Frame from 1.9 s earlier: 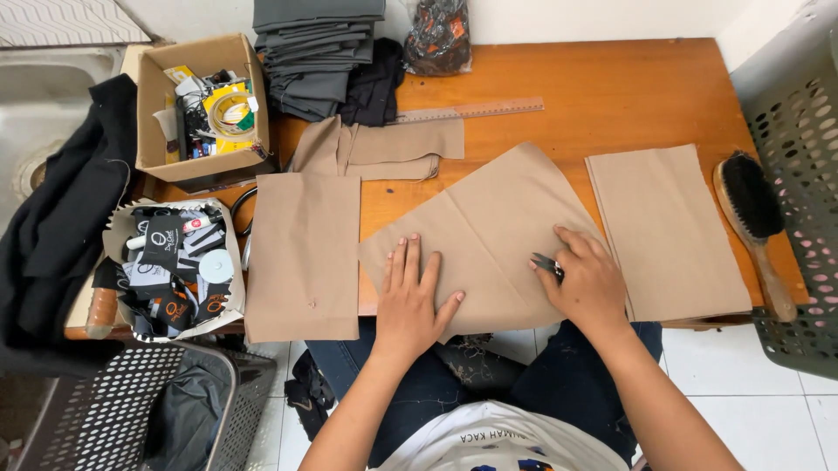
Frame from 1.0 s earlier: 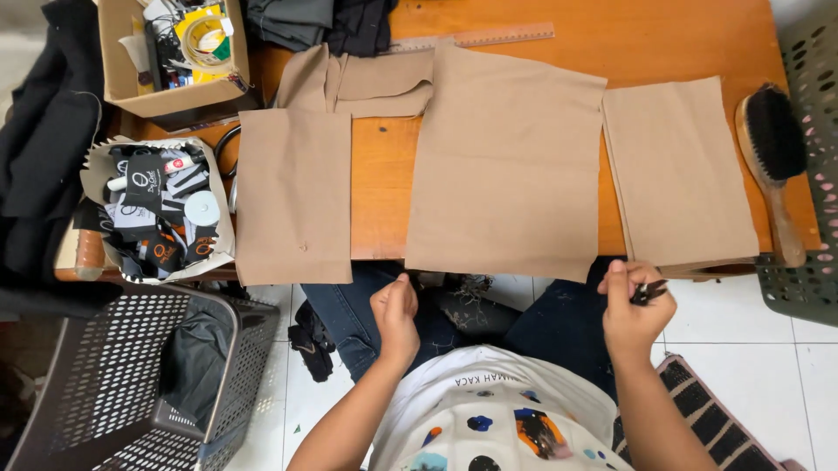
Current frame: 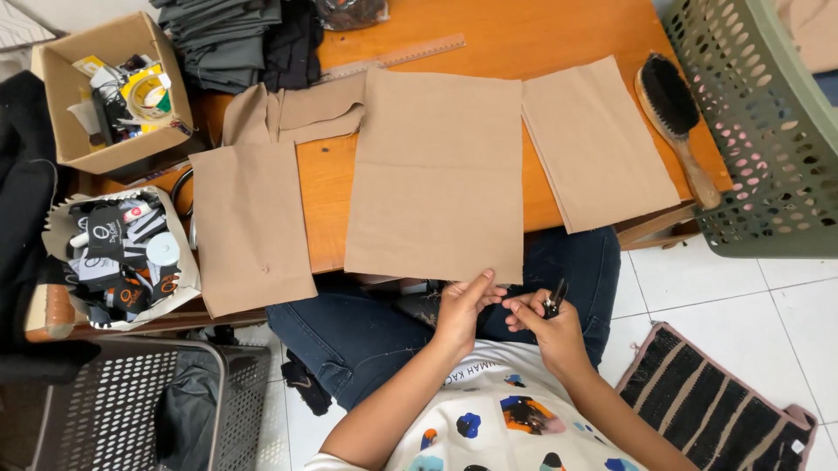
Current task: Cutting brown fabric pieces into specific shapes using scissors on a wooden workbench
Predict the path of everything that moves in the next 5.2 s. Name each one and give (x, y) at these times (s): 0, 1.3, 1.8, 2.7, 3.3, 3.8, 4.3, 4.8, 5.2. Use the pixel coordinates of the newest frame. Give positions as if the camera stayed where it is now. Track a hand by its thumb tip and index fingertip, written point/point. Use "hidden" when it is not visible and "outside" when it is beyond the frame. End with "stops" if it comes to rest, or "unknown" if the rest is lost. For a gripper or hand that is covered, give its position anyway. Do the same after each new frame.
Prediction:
large brown fabric piece: (436, 177) (450, 174) (451, 173) (409, 189) stops
small black thread snips: (555, 298) (556, 291) (553, 275) (534, 264) (531, 274) (530, 309) (519, 309) stops
left hand: (493, 271)/(498, 282) (522, 280)/(520, 284) (483, 220)/(482, 199) (423, 188)/(407, 148) (497, 302)/(499, 287) (505, 280)/(505, 278) (509, 280)/(510, 286) (517, 269)/(514, 277) (519, 268)/(517, 276)
right hand: (512, 303)/(540, 318) (544, 289)/(531, 292) (528, 277)/(530, 277) (507, 269)/(508, 266) (508, 280)/(508, 276) (539, 296)/(509, 309) (528, 293)/(508, 318) (528, 292)/(514, 324) (528, 291)/(514, 324)

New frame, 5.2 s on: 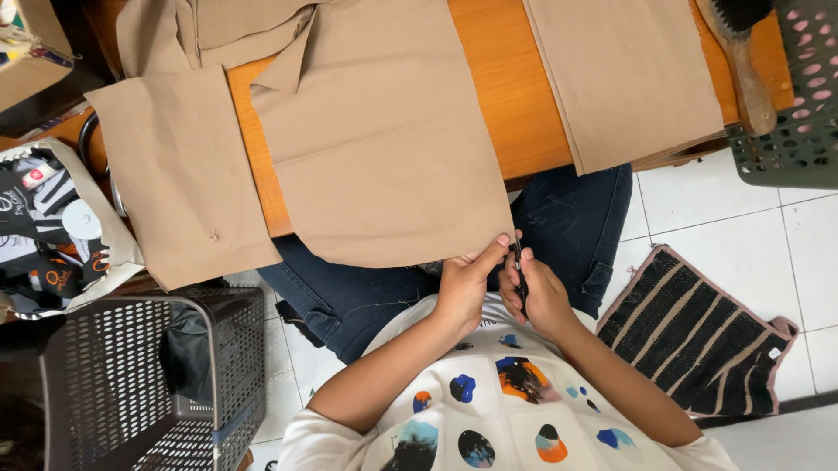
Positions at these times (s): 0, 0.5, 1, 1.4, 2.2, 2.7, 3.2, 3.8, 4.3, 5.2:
large brown fabric piece: (382, 133) (382, 134) (382, 135) (382, 133) (383, 136) (383, 138) (382, 140) (378, 133) (377, 135) (384, 153)
small black thread snips: (520, 268) (519, 268) (519, 269) (518, 268) (518, 266) (517, 265) (517, 262) (515, 259) (514, 255) (547, 224)
left hand: (520, 228)/(516, 233) (520, 232)/(517, 237) (517, 232)/(517, 237) (518, 236)/(516, 237) (515, 245)/(522, 270) (515, 244)/(524, 271) (515, 247)/(524, 272) (505, 236)/(509, 255) (501, 238)/(512, 267) (474, 225)/(469, 206)
right hand: (529, 247)/(511, 284) (528, 248)/(512, 285) (527, 244)/(511, 282) (526, 244)/(512, 281) (526, 239)/(511, 277) (527, 238)/(510, 278) (525, 237)/(508, 276) (526, 236)/(508, 276) (529, 237)/(503, 269) (518, 229)/(517, 223)

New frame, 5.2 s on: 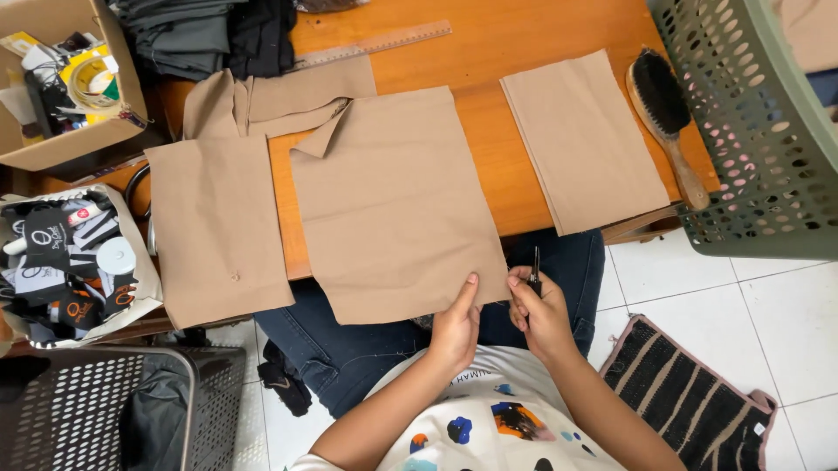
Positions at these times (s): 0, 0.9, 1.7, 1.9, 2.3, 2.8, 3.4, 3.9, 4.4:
small black thread snips: (536, 275) (534, 265) (511, 313) (511, 310) (510, 305) stops
left hand: (474, 272)/(468, 258) (474, 276)/(467, 264) (489, 281)/(464, 267) stops
right hand: (511, 278)/(510, 274) (512, 267)/(509, 265) (517, 283)/(498, 309) stops

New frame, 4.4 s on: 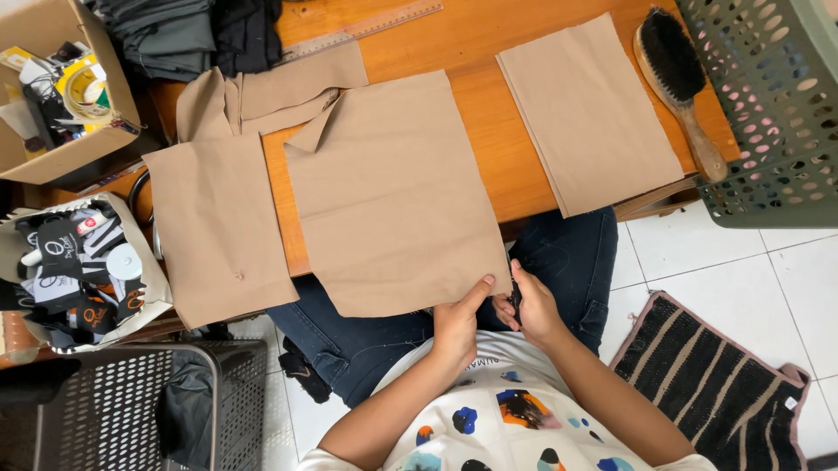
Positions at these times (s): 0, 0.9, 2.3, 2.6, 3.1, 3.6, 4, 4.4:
left hand: (492, 276)/(470, 259) (494, 277)/(473, 260) (503, 285)/(497, 285) stops

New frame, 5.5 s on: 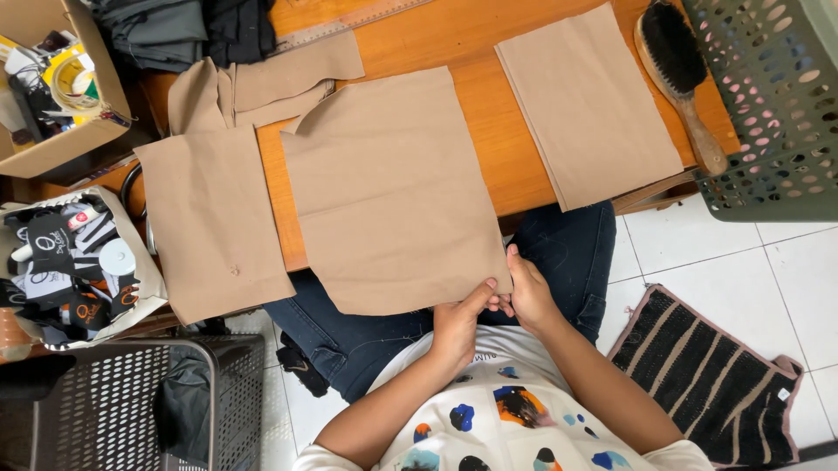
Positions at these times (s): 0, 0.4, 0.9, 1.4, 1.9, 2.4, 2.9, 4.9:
large brown fabric piece: (393, 194) (392, 194) (393, 196) (394, 195) (391, 191) (390, 179) (387, 188) (372, 138)
small black thread snips: (511, 276) (509, 276) (511, 258) (510, 266) (509, 264) (507, 264) (492, 278) hidden
left hand: (500, 282)/(495, 286) (501, 281)/(497, 285) (494, 286)/(487, 283) (485, 305)/(487, 320) (445, 176)/(416, 108) (437, 170)/(408, 102) (424, 178)/(398, 120) (424, 143)/(415, 90)
right hand: (514, 244)/(494, 283) (514, 248)/(493, 283) (512, 260)/(493, 271) (492, 268)/(493, 276) (489, 269)/(495, 279) (489, 262)/(491, 268) (477, 272)/(475, 284) (452, 344)/(457, 309)

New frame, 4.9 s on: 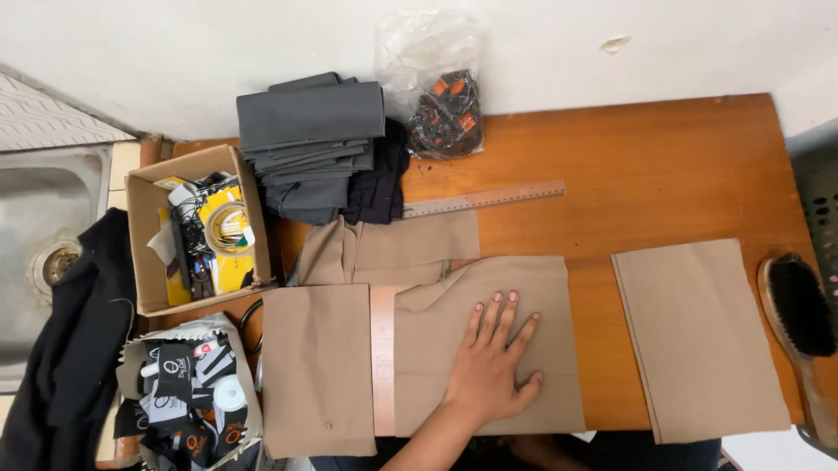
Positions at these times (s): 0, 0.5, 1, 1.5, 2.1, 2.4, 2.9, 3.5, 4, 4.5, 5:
large brown fabric piece: (484, 351) (489, 356) (495, 363) (492, 401) (494, 403) (496, 411) (491, 424) (492, 421) (495, 424) (492, 413) (493, 416)
left hand: (539, 374)/(537, 314) (547, 389)/(541, 323) (558, 402)/(553, 335) (550, 405)/(544, 337) outside outside outside outside outside outside outside
right hand: outside/(502, 444) (498, 448)/(506, 445) (589, 469)/outside outside outside outside outside outside outside outside outside

